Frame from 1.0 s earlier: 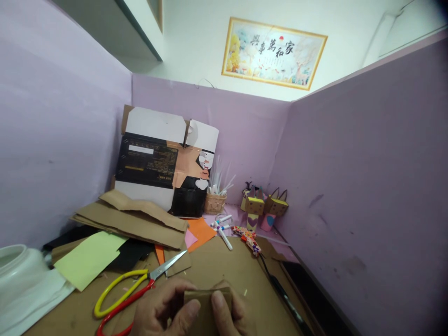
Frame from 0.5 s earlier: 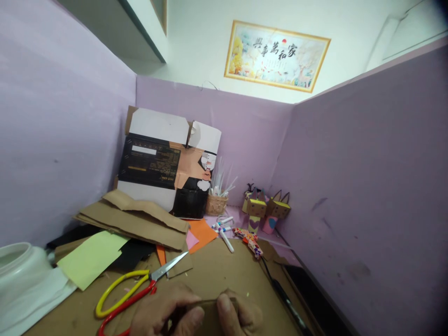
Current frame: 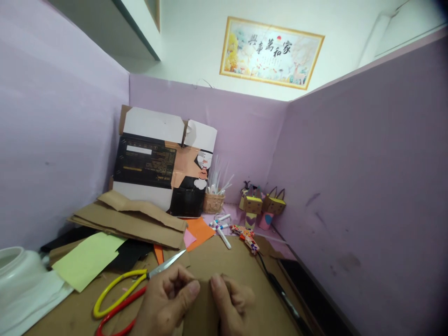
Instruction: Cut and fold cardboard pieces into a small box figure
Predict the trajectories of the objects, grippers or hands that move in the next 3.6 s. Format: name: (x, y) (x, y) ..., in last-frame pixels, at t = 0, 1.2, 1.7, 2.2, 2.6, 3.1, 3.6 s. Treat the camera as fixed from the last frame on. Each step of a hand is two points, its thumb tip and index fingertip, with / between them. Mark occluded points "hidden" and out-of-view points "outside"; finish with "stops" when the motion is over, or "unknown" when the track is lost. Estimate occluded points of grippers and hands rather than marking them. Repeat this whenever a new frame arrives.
cardboard strip with thin black stripes: (203, 309) (183, 308) outside (211, 304) (209, 312) (218, 276) (178, 308)
left hand: (202, 283)/(194, 297) (175, 250)/(171, 253) (198, 289)/(196, 291) (186, 261)/(198, 277) (169, 271)/(179, 262) (167, 279)/(168, 277) (177, 303)/(175, 304)
right hand: (211, 278)/(218, 318) (197, 285)/(179, 318) outside (203, 311)/(196, 303) (205, 297)/(197, 285) (235, 285)/(217, 264) outside/(182, 278)

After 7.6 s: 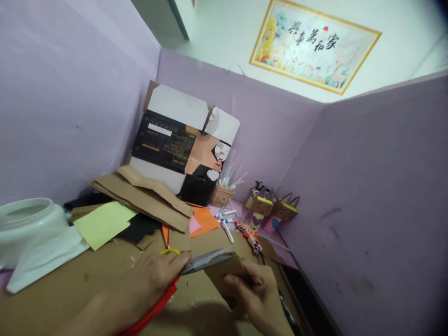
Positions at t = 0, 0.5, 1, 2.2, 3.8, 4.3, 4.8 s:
red and yellow scissors: hidden hidden (155, 248) (136, 239) stops
cardboard strip with thin black stripes: (227, 278) (230, 282) (236, 286) (195, 327) (239, 247) (249, 243) (222, 254)
right hand: (228, 276)/(228, 286) (227, 275)/(230, 286) (233, 262)/(230, 257) (194, 289)/(188, 281) (238, 251)/(237, 243) (248, 249)/(248, 242) (221, 267)/(220, 251)

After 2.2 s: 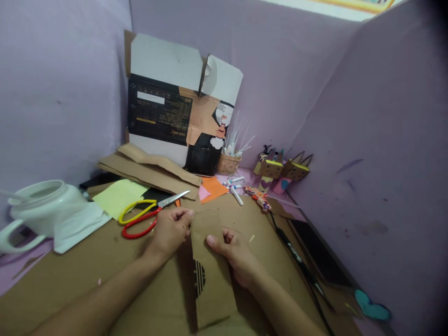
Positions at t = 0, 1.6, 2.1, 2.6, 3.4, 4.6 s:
cardboard strip with thin black stripes: (211, 269) (247, 206) (257, 202) (230, 213) (241, 258) (231, 268)
right hand: (207, 242)/(201, 237) (246, 210)/(245, 203) (256, 207)/(256, 202) (230, 224)/(229, 211) (233, 235)/(233, 243) (245, 288)/(233, 281)

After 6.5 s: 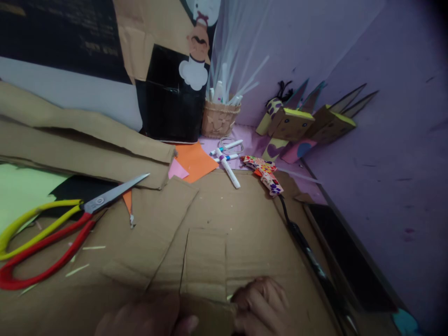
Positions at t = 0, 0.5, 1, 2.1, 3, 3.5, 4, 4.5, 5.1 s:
cardboard strip with thin black stripes: (206, 283) (205, 282) (202, 278) (199, 283) (193, 323) (195, 332) (203, 333) (193, 316) (193, 324)
right hand: (228, 328)/(228, 324) (211, 300)/(224, 309) (219, 296)/(217, 305) unknown

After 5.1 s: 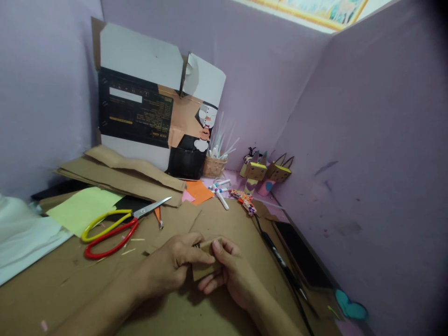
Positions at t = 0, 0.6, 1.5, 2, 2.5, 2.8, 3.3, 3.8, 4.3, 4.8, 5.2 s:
cardboard strip with thin black stripes: (206, 260) (202, 257) (216, 251) (211, 265) (217, 238) (211, 248) (210, 250) (223, 228) (207, 238) (221, 230) (222, 221)
left hand: (189, 264)/(221, 272) (204, 238)/(201, 265) (225, 261)/(220, 280) (211, 240)/(197, 261) (207, 228)/(201, 244) (208, 239)/(205, 247) (210, 244)/(205, 256) (179, 229)/(172, 212) (209, 249)/(197, 267) (184, 219)/(171, 225) (185, 239)/(177, 229)
right hand: (212, 242)/(207, 251) (204, 246)/(205, 252) (229, 232)/(227, 253) (222, 240)/(219, 262) (218, 238)/(215, 242) (211, 249)/(207, 251) (215, 248)/(216, 258) (228, 221)/(231, 214) (212, 236)/(216, 223) (225, 223)/(228, 214) (227, 221)/(235, 208)

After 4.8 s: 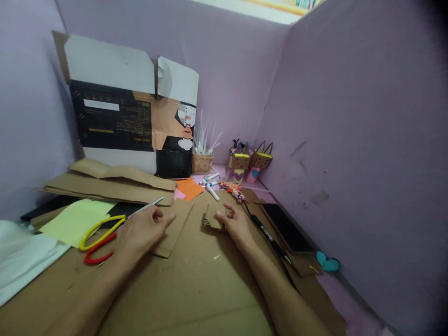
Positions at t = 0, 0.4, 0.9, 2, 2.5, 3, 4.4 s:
cardboard strip with thin black stripes: (212, 219) (213, 211) (217, 209) stops
cardboard strip with thick black marks: (174, 229) (174, 226) (172, 214) (198, 247) (198, 245) (197, 246) (197, 240)
left hand: (175, 215)/(164, 223) (180, 233)/(171, 226) (176, 213)/(179, 211) (183, 299)/(199, 284) (185, 278)/(200, 269) (187, 268)/(195, 274) (187, 255)/(180, 265)
right hand: (215, 213)/(218, 205) (217, 211)/(224, 198) (238, 204)/(237, 198) (212, 278)/(200, 275) (212, 296)/(203, 272) (210, 276)/(205, 275) (206, 258)/(216, 271)

